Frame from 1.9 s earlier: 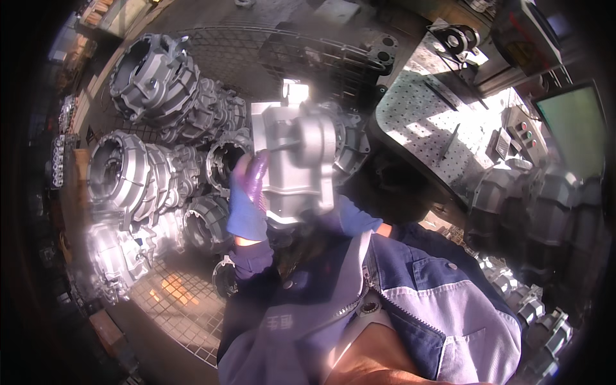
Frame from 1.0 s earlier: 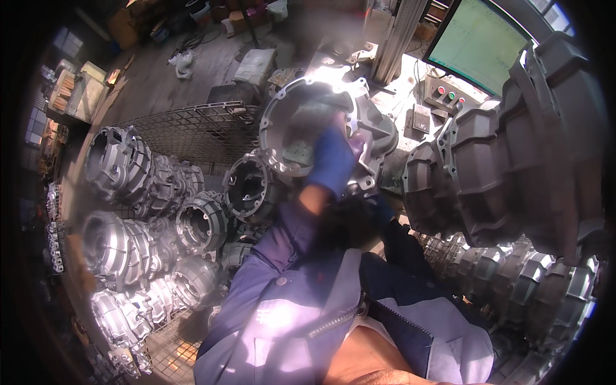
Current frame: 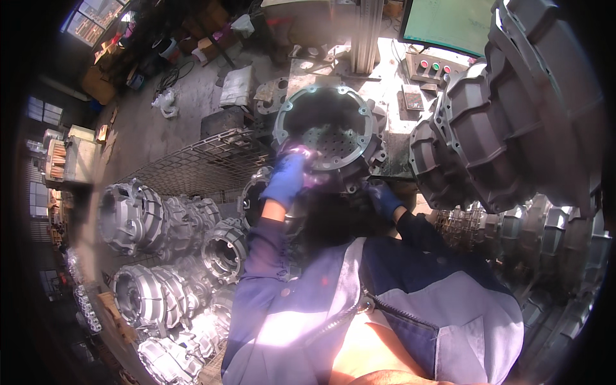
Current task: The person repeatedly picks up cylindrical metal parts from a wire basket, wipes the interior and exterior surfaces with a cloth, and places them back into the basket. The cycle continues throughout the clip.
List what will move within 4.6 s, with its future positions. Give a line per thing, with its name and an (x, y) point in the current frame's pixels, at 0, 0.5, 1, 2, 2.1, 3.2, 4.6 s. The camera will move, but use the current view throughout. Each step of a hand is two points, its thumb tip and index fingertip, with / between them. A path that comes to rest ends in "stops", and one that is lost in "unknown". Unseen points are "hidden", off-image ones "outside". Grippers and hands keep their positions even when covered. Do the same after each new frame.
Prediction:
left hand: (321, 178)/(314, 157) (314, 167)/(312, 160) (315, 167)/(312, 157) (319, 166)/(315, 159) (318, 166)/(314, 159) (318, 155)/(320, 153) (317, 151)/(316, 152)
right hand: (362, 189)/(360, 185) (356, 182)/(357, 182) (358, 185)/(356, 182) (364, 180)/(363, 182) (364, 181)/(364, 182) (396, 117)/(405, 111) (358, 179)/(353, 188)

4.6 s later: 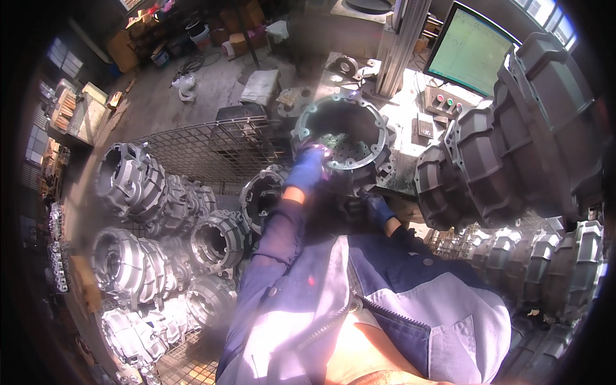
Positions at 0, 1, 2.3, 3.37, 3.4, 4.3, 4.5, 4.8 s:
cast aluminium bell housing: (343, 146) (343, 145) (350, 149) (265, 197) (267, 197) (260, 204) stops
cast aluminium bell housing: hidden hidden (263, 276) (263, 276) (263, 276) (263, 279) (268, 278) (267, 293)
left hand: (329, 155)/(327, 157) (330, 173)/(331, 156) (380, 183)/(373, 177) (289, 194)/(284, 195) (290, 193)/(285, 195) (269, 267)/(270, 278) (272, 269)/(276, 277) (262, 299)/(260, 304)
right hand: (359, 190)/(353, 197) (358, 192)/(349, 198) (371, 217)/(372, 212) (307, 210)/(314, 201) (306, 209)/(313, 198) (274, 202)/(262, 198) (270, 203)/(261, 199) (276, 202)/(260, 200)

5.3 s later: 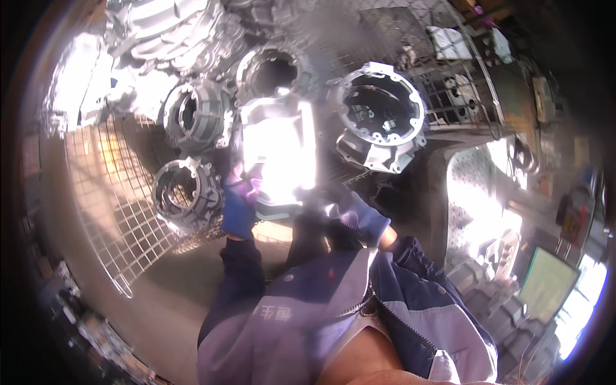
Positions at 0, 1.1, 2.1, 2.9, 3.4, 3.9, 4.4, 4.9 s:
cast aluminium bell housing: (275, 157) (475, 209) (471, 193) (470, 193) (469, 191) (469, 189) (468, 188) (472, 191)
left hand: (249, 173)/(254, 160) (454, 237)/(457, 234) (449, 216)/(463, 206) (456, 199)/(459, 196) (463, 195)/(460, 191) (468, 182)/(462, 184) stops
right hand: (327, 206)/(313, 196) (424, 239)/(422, 229) (429, 226)/(425, 214) (434, 224)/(426, 216) (435, 222)/(426, 214) (422, 219)/(423, 210) (422, 217)/(420, 206) (422, 224)/(423, 214)

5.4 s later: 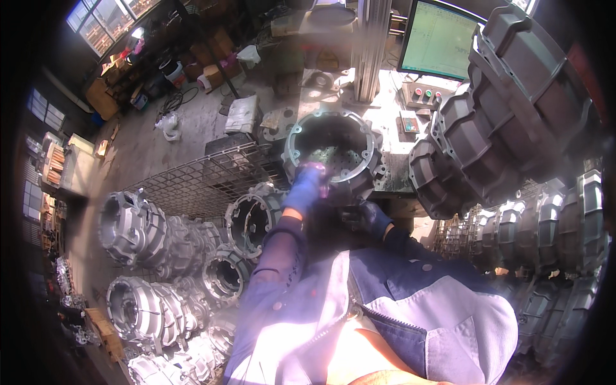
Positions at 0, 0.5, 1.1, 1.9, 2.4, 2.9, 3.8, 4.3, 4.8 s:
right hand: (351, 216)/(345, 209) (353, 212)/(346, 207) (356, 205)/(348, 203) (354, 211)/(348, 212) (359, 202)/(348, 206) (358, 207)/(350, 205) (352, 214)/(347, 208) (395, 155)/(398, 143) (395, 135)/(403, 125)

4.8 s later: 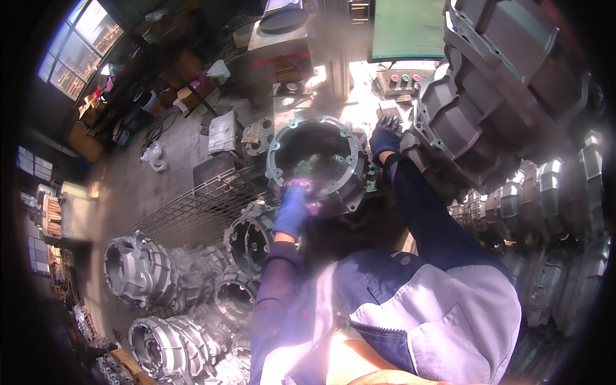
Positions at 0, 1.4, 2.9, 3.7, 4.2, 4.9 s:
cast aluminium bell housing: (316, 167) (318, 165) (319, 164) (318, 166) (317, 165) (277, 266)
left hand: (306, 185)/(308, 185) (314, 197)/(309, 189) (319, 199)/(311, 180) (353, 191)/(339, 182) (354, 190)/(340, 181) (344, 250)/(334, 249)
right hand: (378, 128)/(385, 116) (351, 210)/(345, 214) (346, 211)/(341, 215) (360, 217)/(351, 215) (359, 224)/(355, 222) (366, 235)/(362, 236)

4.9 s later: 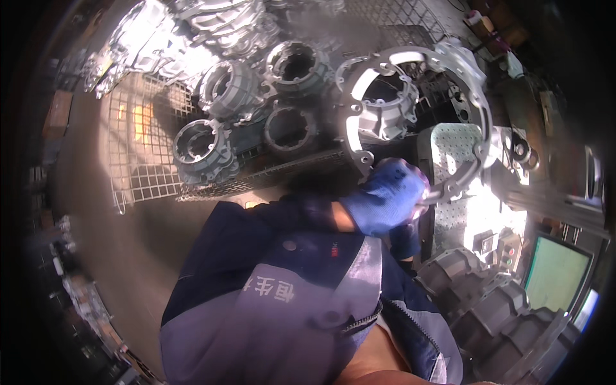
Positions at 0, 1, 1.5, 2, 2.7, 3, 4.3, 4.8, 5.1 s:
cast aluminium bell housing: (416, 127) (283, 135) (283, 137) (283, 137) (283, 137) hidden hidden hidden hidden
cast aluminium bell housing: (231, 90) (231, 90) (231, 90) (232, 91) (235, 81) (249, 86) (467, 179) (463, 169) (465, 165)
left hand: (424, 205)/(423, 192) (308, 135)/(304, 136) (280, 115)/(273, 112) (246, 91)/(241, 88) (215, 83)/(218, 78) (219, 60)/(229, 72) (468, 132)/(467, 134) (454, 119)/(455, 123) (450, 147)/(463, 152)
right hand: (397, 215)/(392, 209) (318, 184)/(314, 178) (326, 183)/(326, 173) (350, 213)/(350, 213) (307, 147)/(308, 145) (332, 113)/(339, 94) (418, 207)/(417, 204) (423, 192)/(419, 184) (420, 189)/(412, 180)

